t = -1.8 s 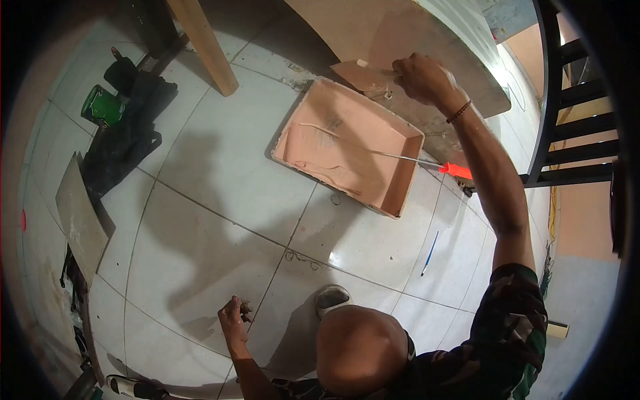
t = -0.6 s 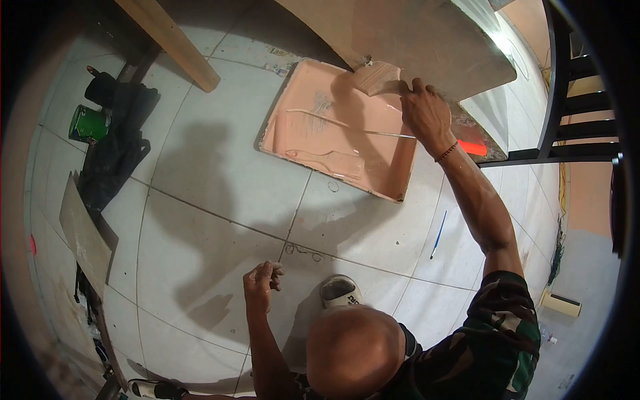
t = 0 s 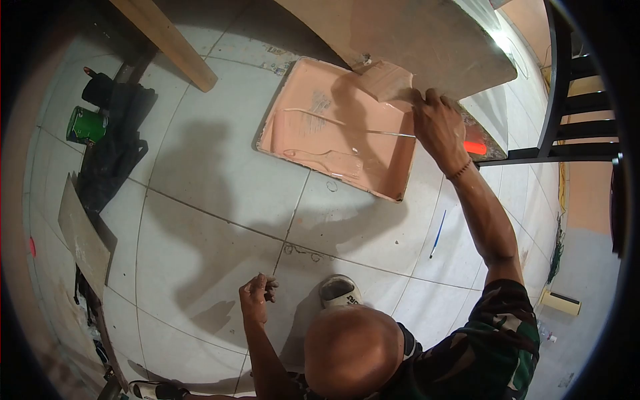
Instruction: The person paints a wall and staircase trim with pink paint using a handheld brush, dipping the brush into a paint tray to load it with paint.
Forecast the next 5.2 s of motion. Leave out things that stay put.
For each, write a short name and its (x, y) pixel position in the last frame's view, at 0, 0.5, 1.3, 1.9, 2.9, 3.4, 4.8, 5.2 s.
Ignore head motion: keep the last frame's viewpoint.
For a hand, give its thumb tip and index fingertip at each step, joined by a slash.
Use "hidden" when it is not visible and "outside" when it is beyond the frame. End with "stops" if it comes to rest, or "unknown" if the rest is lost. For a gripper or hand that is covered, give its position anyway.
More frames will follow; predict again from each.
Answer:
wide paintbrush coated in pink paint: (397, 88) (399, 90) (384, 101) (380, 101) (395, 113) (407, 101) (377, 100) (390, 96)
left hand: (262, 274)/(273, 280) (260, 274)/(271, 282) (255, 275)/(267, 284) (257, 277)/(269, 284) (256, 277)/(267, 285) (250, 280)/(263, 288) stops
right hand: (421, 108)/(420, 100) (428, 98)/(420, 88) (400, 127)/(400, 111) (390, 134)/(394, 114) (405, 140)/(407, 124) (420, 130)/(418, 115) (396, 121)/(393, 109) (402, 125)/(402, 113)

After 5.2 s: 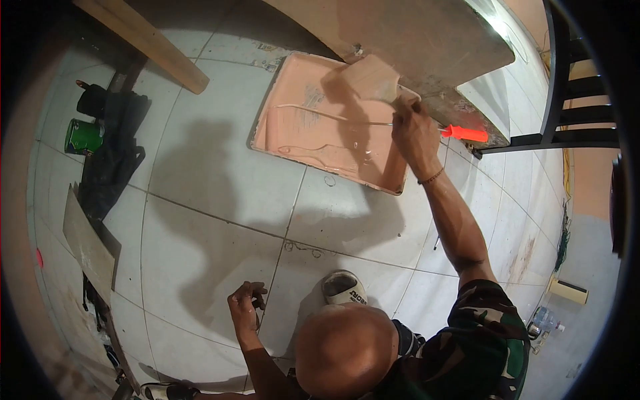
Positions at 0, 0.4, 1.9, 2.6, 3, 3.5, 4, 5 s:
wide paintbrush coated in pink paint: (382, 86) (365, 83) (394, 82) (387, 62) (384, 70) (390, 85) (372, 87) (380, 88)
right hand: (397, 115)/(396, 103) (375, 111)/(379, 100) (417, 96)/(413, 90) (415, 54)/(417, 58) (416, 76)/(413, 74) (413, 99)/(416, 99) (379, 119)/(386, 104) (401, 113)/(399, 100)

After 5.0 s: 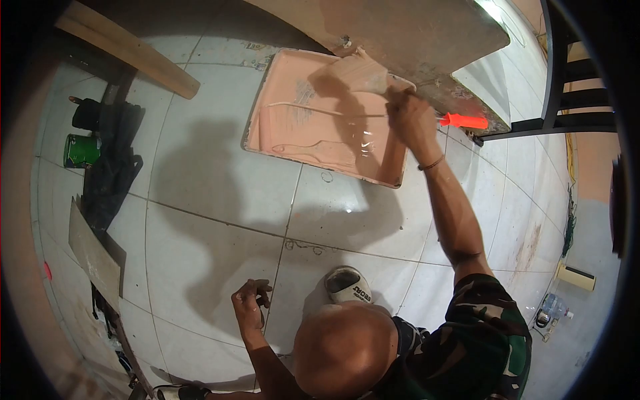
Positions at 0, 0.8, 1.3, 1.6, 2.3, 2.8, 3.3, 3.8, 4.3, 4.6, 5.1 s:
wide paintbrush coated in pink paint: (370, 79) (364, 85) (388, 83) (410, 93) (380, 80) (382, 74) (392, 69) (378, 85) (337, 73) (346, 85) (335, 56)
left hand: (250, 278)/(266, 285) (250, 279)/(265, 283) (245, 282)/(261, 289) (249, 278)/(264, 283) (269, 264)/(283, 270) (275, 259)/(287, 267) (263, 265)/(277, 271) (256, 270)/(272, 276) (251, 277)/(267, 283) stops
right hand: (394, 103)/(391, 90) (391, 109)/(389, 97) (404, 108)/(403, 98) (424, 124)/(428, 116) (404, 107)/(409, 101) (409, 93)/(403, 81) (425, 89)/(421, 80) (403, 104)/(408, 108) (348, 96)/(351, 98) (353, 109)/(352, 117) (331, 70)/(326, 77)

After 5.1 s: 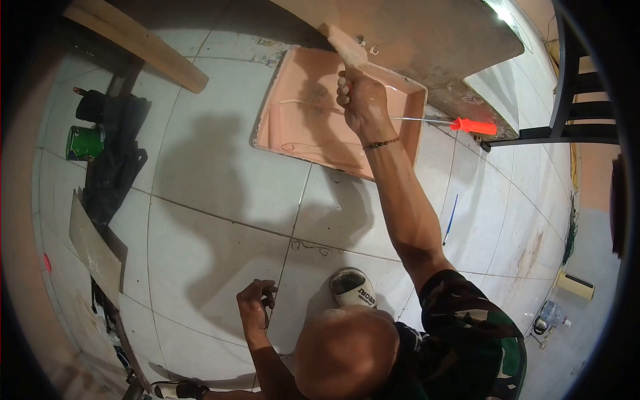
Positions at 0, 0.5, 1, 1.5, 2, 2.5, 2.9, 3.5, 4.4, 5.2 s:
wide paintbrush coated in pink paint: (351, 55) (405, 60) (355, 29) (342, 37) (339, 49) (337, 37) (330, 36) (329, 43) hidden (327, 35)
left hand: (257, 280)/(272, 285) (253, 282)/(269, 289) (242, 277)/(259, 280) (289, 262)/(305, 268) (321, 255)/(332, 259) (320, 259)/(331, 263) stops
right hand: (347, 69)/(341, 76) (401, 91)/(392, 91) (378, 14)/(374, 6) (343, 14)/(351, 12) (337, 29)/(338, 24) (357, 14)/(359, 11) (329, 12)/(329, 9) (313, 25)/(313, 24) unknown

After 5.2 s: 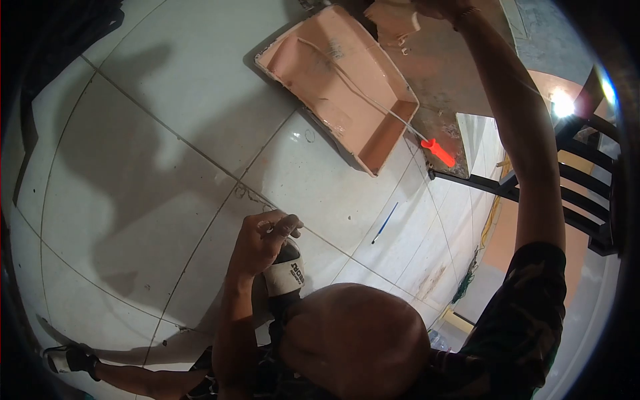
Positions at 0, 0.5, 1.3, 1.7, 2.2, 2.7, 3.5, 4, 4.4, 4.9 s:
wide paintbrush coated in pink paint: (401, 17) (392, 33) (428, 18) (451, 21) (391, 40) (375, 43) (413, 104) (386, 50) (404, 72) (455, 88)
left hand: (296, 216)/(299, 227) (288, 217)/(291, 228) (274, 222)/(278, 231) (278, 218)/(282, 228) (261, 222)/(267, 231) (260, 223)/(269, 233) (275, 219)/(276, 231) (262, 220)/(265, 231) (260, 221)/(262, 232) (255, 219)/(261, 229)
right hand: (428, 4)/(430, 2) (413, 31)/(415, 28) (447, 29)/(448, 29) (478, 40)/(477, 37) (405, 53)/(407, 57) (376, 61)/(372, 66) (414, 119)/(409, 125) (384, 72)/(379, 71) (404, 89)/(402, 90) (451, 106)/(448, 106)

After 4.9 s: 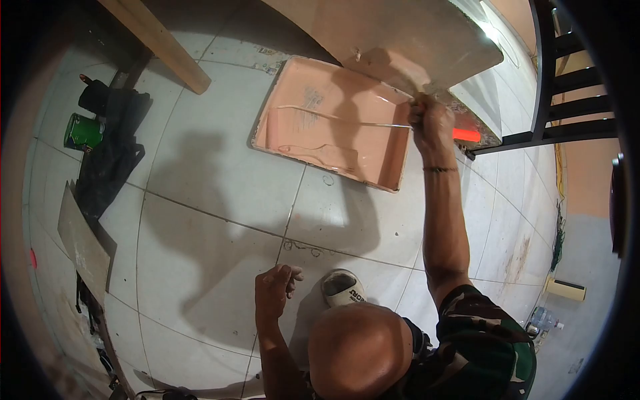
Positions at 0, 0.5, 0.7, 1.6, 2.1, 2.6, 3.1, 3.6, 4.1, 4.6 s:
wide paintbrush coated in pink paint: (412, 75) (434, 72) (476, 57) outside (453, 32) (497, 114) (492, 98) (461, 44) (394, 29) (478, 72)
left hand: (288, 266)/(298, 271) (281, 269)/(291, 274) (279, 268)/(291, 274) (281, 268)/(293, 274) (276, 270)/(288, 275) (275, 268)/(287, 274) (260, 274)/(273, 280) (258, 279)/(271, 284) (255, 283)/(268, 288) (260, 282)/(274, 288)
right hand: (420, 95)/(416, 97) (444, 87)/(442, 91) (484, 95)/(475, 96) outside (487, 49)/(483, 44) (482, 153)/(482, 151) (476, 129)/(483, 133) (436, 73)/(449, 79) (414, 78)/(419, 81) (486, 114)/(488, 112)

